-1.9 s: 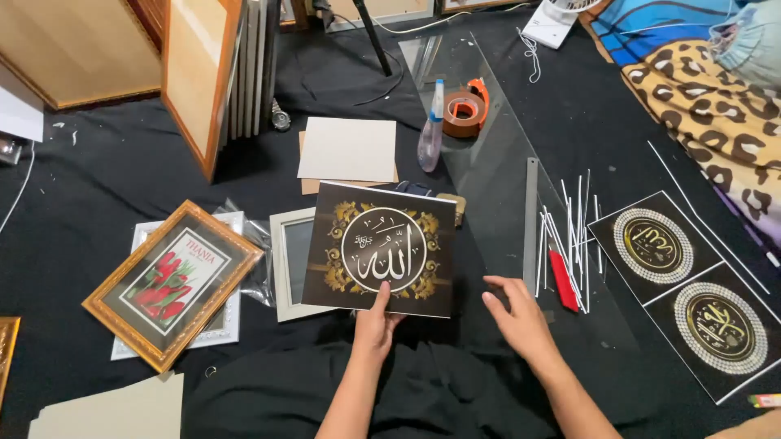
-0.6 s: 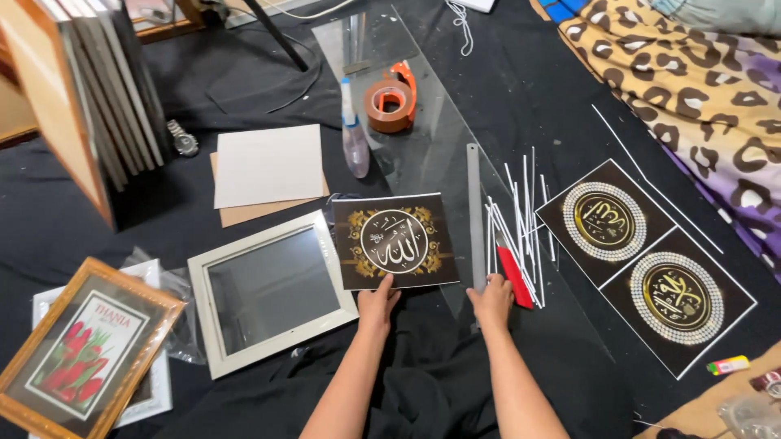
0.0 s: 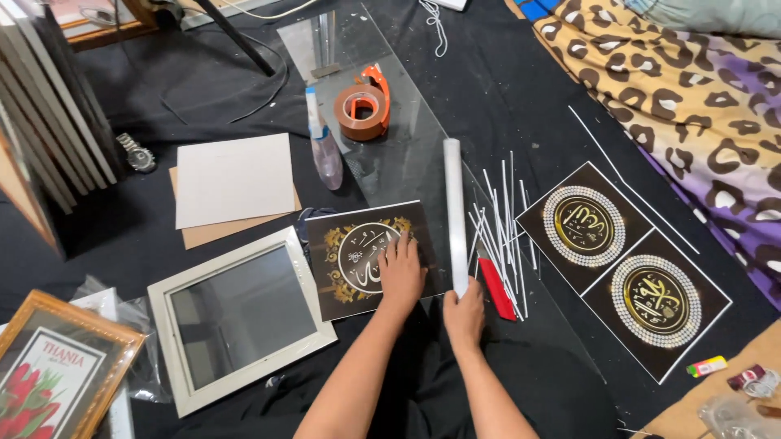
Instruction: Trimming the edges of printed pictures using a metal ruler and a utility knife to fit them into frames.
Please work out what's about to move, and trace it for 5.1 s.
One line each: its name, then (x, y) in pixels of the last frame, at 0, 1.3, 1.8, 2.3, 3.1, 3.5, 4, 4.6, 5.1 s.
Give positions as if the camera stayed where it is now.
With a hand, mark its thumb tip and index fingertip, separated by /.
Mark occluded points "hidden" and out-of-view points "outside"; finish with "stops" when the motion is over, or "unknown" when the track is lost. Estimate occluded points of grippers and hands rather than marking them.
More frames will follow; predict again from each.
metal ruler: (456, 229) (424, 238) stops
left hand: (424, 272)/(413, 242) (423, 268)/(420, 223) stops
right hand: (455, 294)/(467, 279) (434, 304)/(442, 283) (435, 304)/(442, 283) (435, 308)/(444, 291) stops

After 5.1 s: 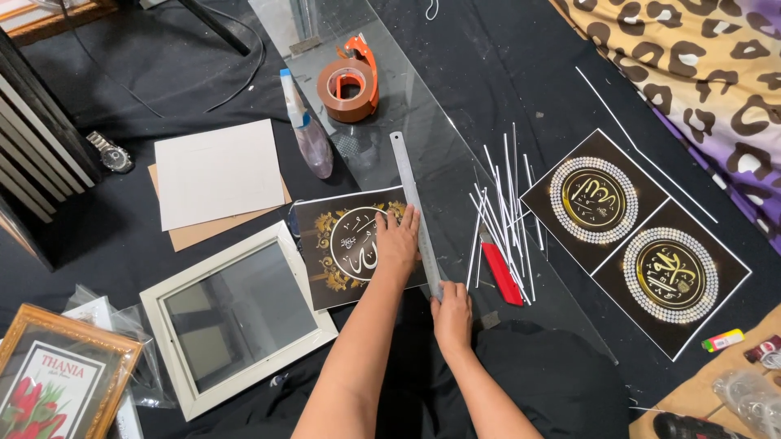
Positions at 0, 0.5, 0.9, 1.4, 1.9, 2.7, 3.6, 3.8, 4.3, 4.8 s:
red utility knife: (500, 271) (500, 271) (490, 262) (432, 205) (421, 204) (428, 232) (447, 295) (450, 304) (439, 230) (419, 201)
left hand: (421, 259)/(416, 213) (427, 270)/(415, 216) (426, 270)/(415, 216) (414, 242)/(413, 213) (403, 239)/(412, 210) (409, 232)/(413, 211) (425, 265)/(415, 211) (426, 265)/(415, 211) (414, 243)/(413, 212) (408, 231)/(413, 211)
right hand: (434, 300)/(441, 287) (460, 279)/(466, 269) (487, 275)/(499, 266) (430, 214)/(435, 206) (422, 220)/(423, 197) (429, 251)/(430, 226) (451, 317)/(455, 292) (456, 327)/(460, 300) (438, 245)/(443, 225) (420, 216)/(423, 195)

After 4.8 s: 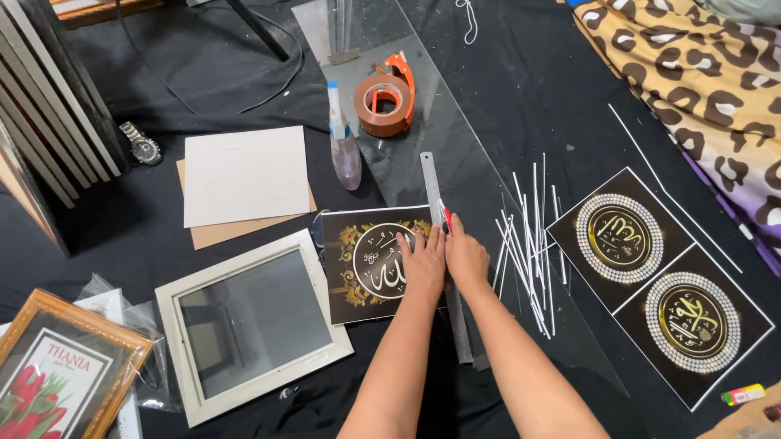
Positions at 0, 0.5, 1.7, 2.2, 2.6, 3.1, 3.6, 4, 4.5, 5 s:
red utility knife: (449, 223) (451, 223) (458, 266) (467, 305) (472, 327) (477, 282) (452, 223) (455, 240) (488, 266) (510, 273)
left hand: (439, 254)/(444, 233) (438, 254)/(443, 234) (436, 257)/(442, 234) (449, 287)/(443, 232) (450, 287)/(443, 232) (445, 291)/(442, 236) (438, 255)/(443, 234) (443, 256)/(442, 235) (446, 290)/(441, 236) (444, 273)/(445, 243)
right hand: (449, 238)/(453, 218) (449, 239)/(453, 217) (459, 289)/(462, 267) (470, 329)/(476, 306) (474, 354)/(482, 329) (472, 295)/(479, 278) (452, 236)/(455, 222) (454, 257)/(457, 241) (476, 285)/(494, 269) (500, 296)/(520, 276)

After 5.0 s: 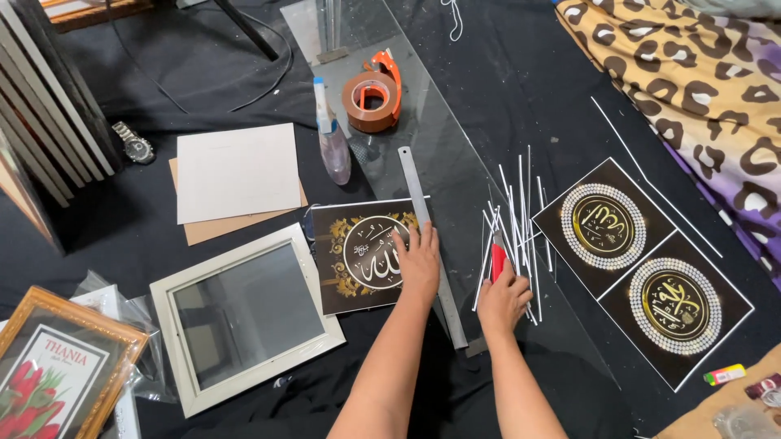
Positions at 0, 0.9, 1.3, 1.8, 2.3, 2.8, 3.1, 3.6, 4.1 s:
black and gold calligraphy print with floral border: (376, 254) (386, 247) (409, 270) (362, 283) (239, 337) (247, 311) (247, 314) stops
metal ruler: (432, 246) (472, 245) stops
red utility knife: (497, 261) (499, 268) (499, 280) stops
left hand: (433, 262)/(433, 232) (384, 287)/(376, 294) (409, 338)/(395, 325) (310, 427)/(305, 404) (183, 424)/(183, 400) (185, 374)/(174, 368) (201, 384)/(186, 368) (205, 383)/(188, 366) (209, 394)/(193, 369)
right hand: (487, 283)/(507, 263) (470, 307)/(493, 279) (458, 306)/(437, 295) (392, 330)/(403, 318) (280, 377)/(296, 349) (285, 340)/(312, 315) (289, 351)/(310, 335) (319, 333)/(319, 340) (321, 331)/(319, 341)

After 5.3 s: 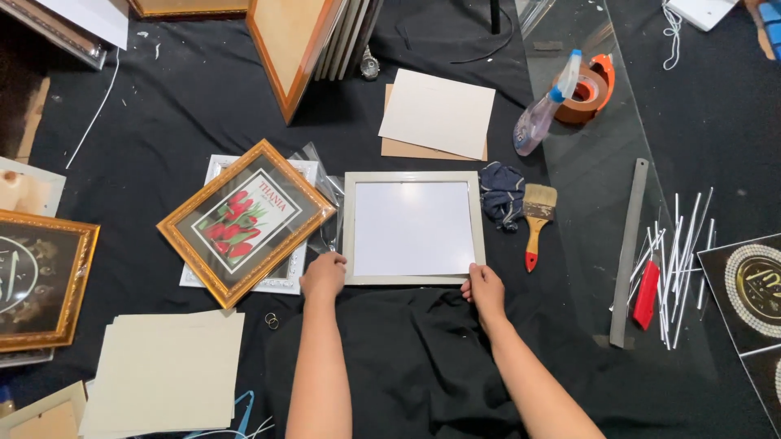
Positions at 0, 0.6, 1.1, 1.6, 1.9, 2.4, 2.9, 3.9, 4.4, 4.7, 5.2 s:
black and gold calligraphy print with floral border: (412, 229) (413, 229) (414, 229) (414, 230) (412, 228) (413, 227) (419, 217) (499, 251) (564, 241) (558, 238) (556, 226)
left hand: (337, 263)/(345, 263) (386, 284)/(375, 264) (411, 294)/(412, 267) (410, 299)/(411, 270) (408, 281)/(410, 263) (416, 273)/(416, 271) (372, 251)/(370, 250) (434, 257)/(432, 253) (506, 270)/(508, 264) (506, 268)/(505, 261) (517, 265)/(504, 255)
right hand: (473, 265)/(465, 277) (489, 274)/(486, 268) (474, 279)/(484, 275) (473, 279)/(483, 275) (468, 283)/(476, 275) (489, 268)/(480, 263) (512, 281)/(499, 277) (570, 304)/(570, 284) (605, 302)/(615, 292) (612, 309)/(636, 308) (612, 311)/(631, 303)

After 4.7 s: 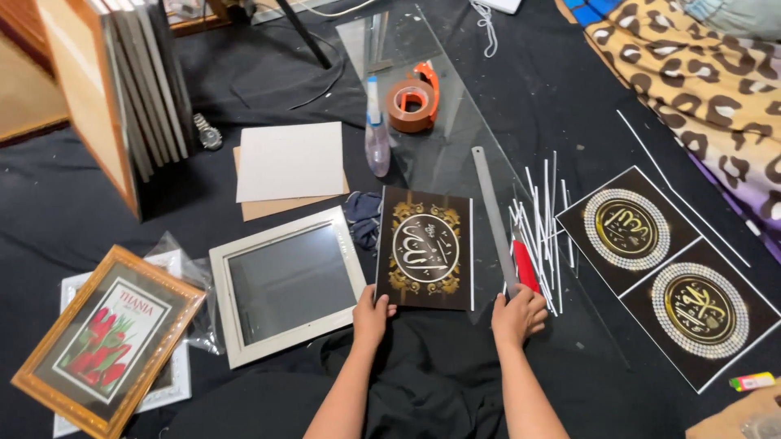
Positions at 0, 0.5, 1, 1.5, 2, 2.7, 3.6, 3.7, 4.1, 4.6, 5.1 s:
black and gold calligraphy print with floral border: (426, 249) (420, 238) stops
metal ruler: (497, 229) (499, 230) (479, 220) (461, 230) stops
left hand: (383, 296)/(383, 288) (389, 291)/(379, 284) (430, 270)/(423, 248) (454, 252)/(449, 214) (456, 252)/(455, 205) stops
right hand: (499, 297)/(519, 288) (498, 300)/(512, 286) (480, 287)/(495, 269) (464, 291)/(480, 272) (467, 295)/(476, 270) (468, 298)/(474, 271) (468, 298)/(475, 271) (469, 298)/(476, 271) (467, 299)/(477, 282) (467, 301)/(477, 290) (467, 300)/(476, 290)

